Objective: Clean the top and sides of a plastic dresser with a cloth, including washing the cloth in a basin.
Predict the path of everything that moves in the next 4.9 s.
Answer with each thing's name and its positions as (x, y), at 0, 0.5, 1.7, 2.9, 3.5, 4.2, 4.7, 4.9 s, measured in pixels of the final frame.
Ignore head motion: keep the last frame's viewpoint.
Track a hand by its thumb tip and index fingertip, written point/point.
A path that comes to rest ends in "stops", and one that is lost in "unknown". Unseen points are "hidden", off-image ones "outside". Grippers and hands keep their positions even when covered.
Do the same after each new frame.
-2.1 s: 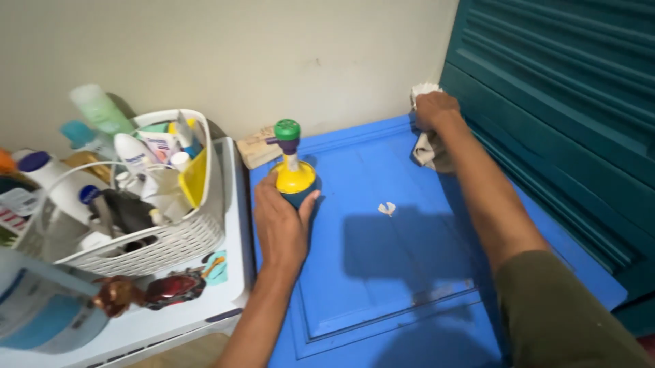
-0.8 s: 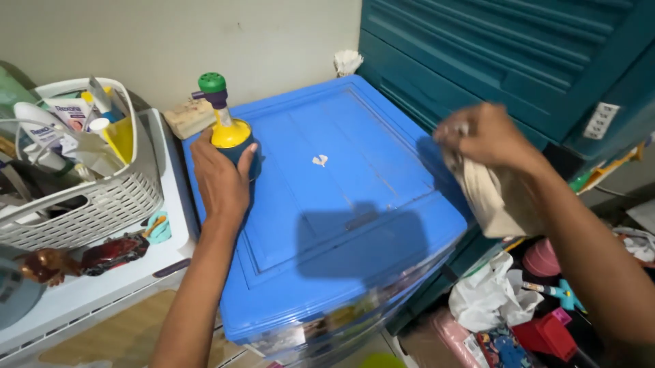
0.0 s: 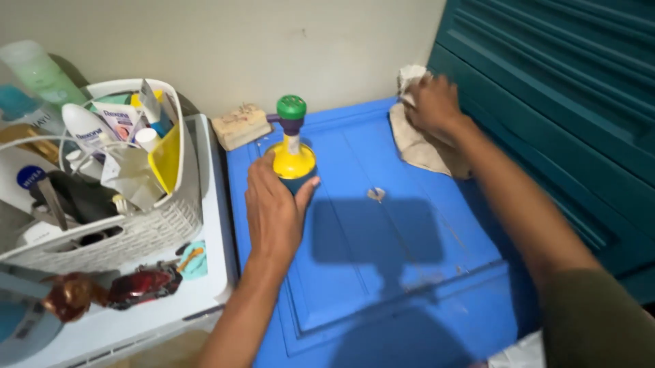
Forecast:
beige cleaning cloth: (425, 146) (438, 152) (423, 153) (435, 163) (497, 171) (432, 159) (437, 175) (468, 203)
right hand: (408, 110)/(410, 91) (420, 127)/(416, 116) (404, 122)/(405, 115) (418, 132)/(423, 124) (478, 119)/(473, 106) (403, 128)/(408, 116) (416, 139)/(428, 143) (441, 159)/(448, 157)

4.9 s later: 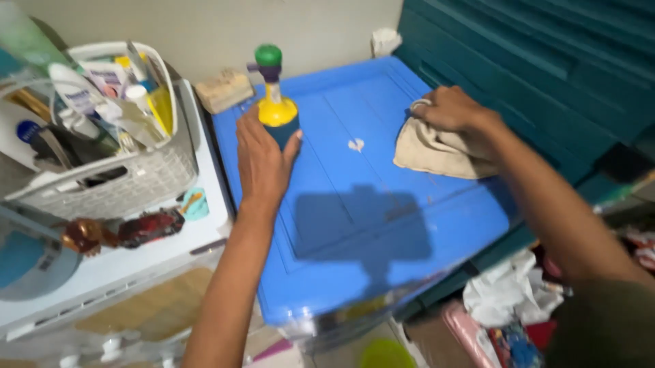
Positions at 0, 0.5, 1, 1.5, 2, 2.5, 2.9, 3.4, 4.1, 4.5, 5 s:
beige cleaning cloth: (440, 149) (495, 186) (562, 105) (513, 76) (459, 111) (489, 160) (525, 137) (545, 149) (499, 169) (359, 214) (353, 216)
left hand: (301, 136)/(257, 102) (308, 127)/(245, 96) (486, 169)/(423, 86) (480, 95)/(481, 37) (444, 196)/(415, 158) (367, 242)/(346, 207) (350, 235)/(327, 196) (283, 265)/(265, 236) (244, 285)/(242, 225) (220, 314)/(228, 230) outside/(160, 277)
right hand: (413, 109)/(421, 109) (483, 150)/(489, 153) (616, 50)/(614, 46) (504, 85)/(541, 21) (451, 140)/(448, 120) (506, 169)/(499, 162) (498, 157)/(503, 147) (524, 158)/(528, 150) (492, 178)/(490, 163) (328, 233)/(332, 216) (334, 218)/(341, 202)

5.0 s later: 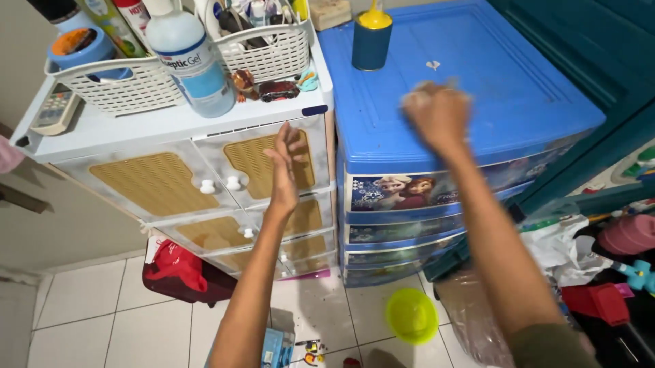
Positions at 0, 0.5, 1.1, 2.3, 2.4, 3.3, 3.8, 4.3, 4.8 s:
beige cleaning cloth: (428, 98) (366, 102) (343, 134) (462, 45) (465, 47) (450, 32) (456, 61) (498, 54) (468, 6)
left hand: (266, 149)/(286, 121) (256, 155)/(275, 129) (247, 134)/(266, 105) (435, 116)/(400, 91) (432, 115)/(398, 91) (436, 115)/(398, 88) (431, 113)/(396, 89) (436, 123)/(400, 91) (434, 126)/(395, 90)
right hand: (413, 95)/(419, 88) (362, 103)/(367, 90) (362, 117)/(363, 110) (445, 68)/(437, 60) (446, 71)/(441, 60) (428, 45)/(428, 35) (446, 82)/(439, 63) (481, 65)/(475, 58) (445, 20)/(447, 10)

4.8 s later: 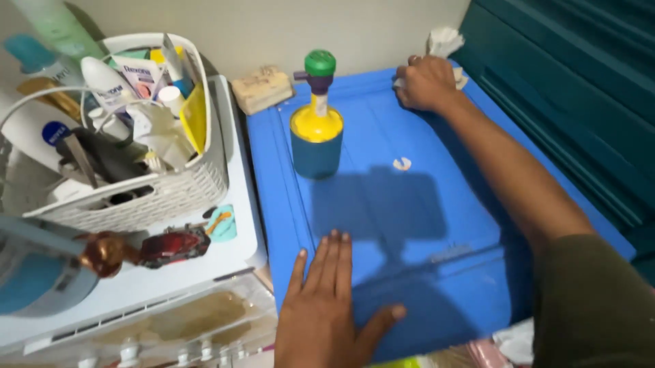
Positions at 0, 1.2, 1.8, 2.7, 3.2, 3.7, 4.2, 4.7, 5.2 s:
beige cleaning cloth: (425, 78) (523, 179) (513, 163) (437, 87) (436, 228) (413, 244) (579, 189) (592, 162) (613, 183)
left hand: (400, 315)/(337, 240) (401, 302)/(339, 237) (408, 311)/(341, 239) (405, 319)/(337, 239) (391, 301)/(334, 240) (397, 315)/(328, 239) (408, 321)/(326, 235) (409, 317)/(328, 232) (414, 324)/(325, 238)
right hand: (397, 93)/(399, 80) (477, 197)/(479, 176) (467, 182)/(464, 165) (406, 100)/(412, 90) (426, 250)/(419, 236) (393, 266)/(388, 256) (550, 226)/(541, 204) (543, 188)/(529, 168) (560, 220)/(563, 211)

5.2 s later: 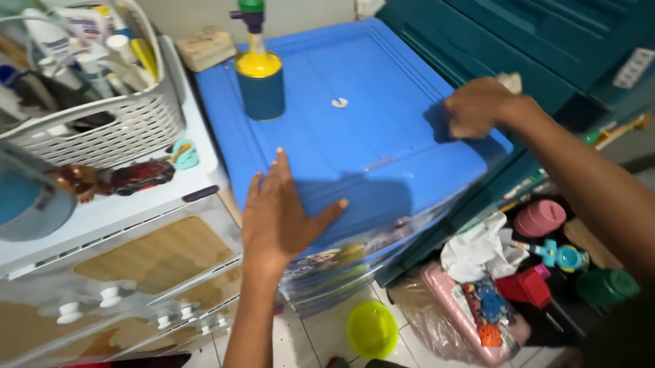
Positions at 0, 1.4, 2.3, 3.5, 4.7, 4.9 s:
beige cleaning cloth: (491, 94) (393, 137) (248, 187) (397, 141) (281, 264) (397, 204)
left hand: (347, 207)/(271, 155) (362, 233)/(269, 152) (171, 272)/(200, 158) outside/(146, 331) (243, 325)/(231, 242) (275, 263)/(251, 226)
right hand: (460, 130)/(463, 125) (360, 168)/(362, 154) (240, 195)/(238, 184) (397, 131)/(389, 122) (273, 270)/(284, 251) (409, 199)/(426, 181)

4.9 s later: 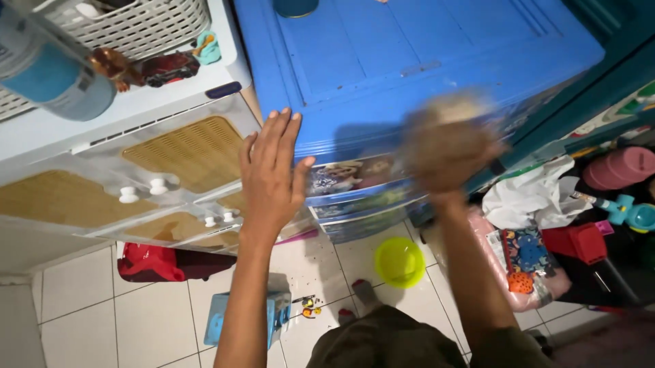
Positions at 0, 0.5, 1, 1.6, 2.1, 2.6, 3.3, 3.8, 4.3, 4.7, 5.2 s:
beige cleaning cloth: (452, 118) (343, 178) (589, 104) (320, 193) (339, 222) (452, 197) (498, 168) (380, 200) (466, 232) (477, 313) (436, 294)
left hand: (313, 153)/(294, 114) (303, 157)/(309, 119) (316, 151)/(313, 121) (182, 219)/(245, 161) (156, 291)/(200, 233) (175, 299)/(205, 253) (343, 195)/(308, 190) (335, 221)/(312, 211) (360, 239)/(338, 231) (425, 285)/(413, 268) (394, 294)/(385, 282)
right hand: (468, 111)/(494, 93) (329, 189)/(326, 177) (557, 109)/(591, 109) (293, 199)/(289, 197) (342, 229)/(326, 226) (428, 194)/(429, 189) (477, 169)/(497, 155) (356, 220)/(352, 220) (494, 219)/(481, 209) (508, 305)/(491, 293) (450, 289)/(451, 284)

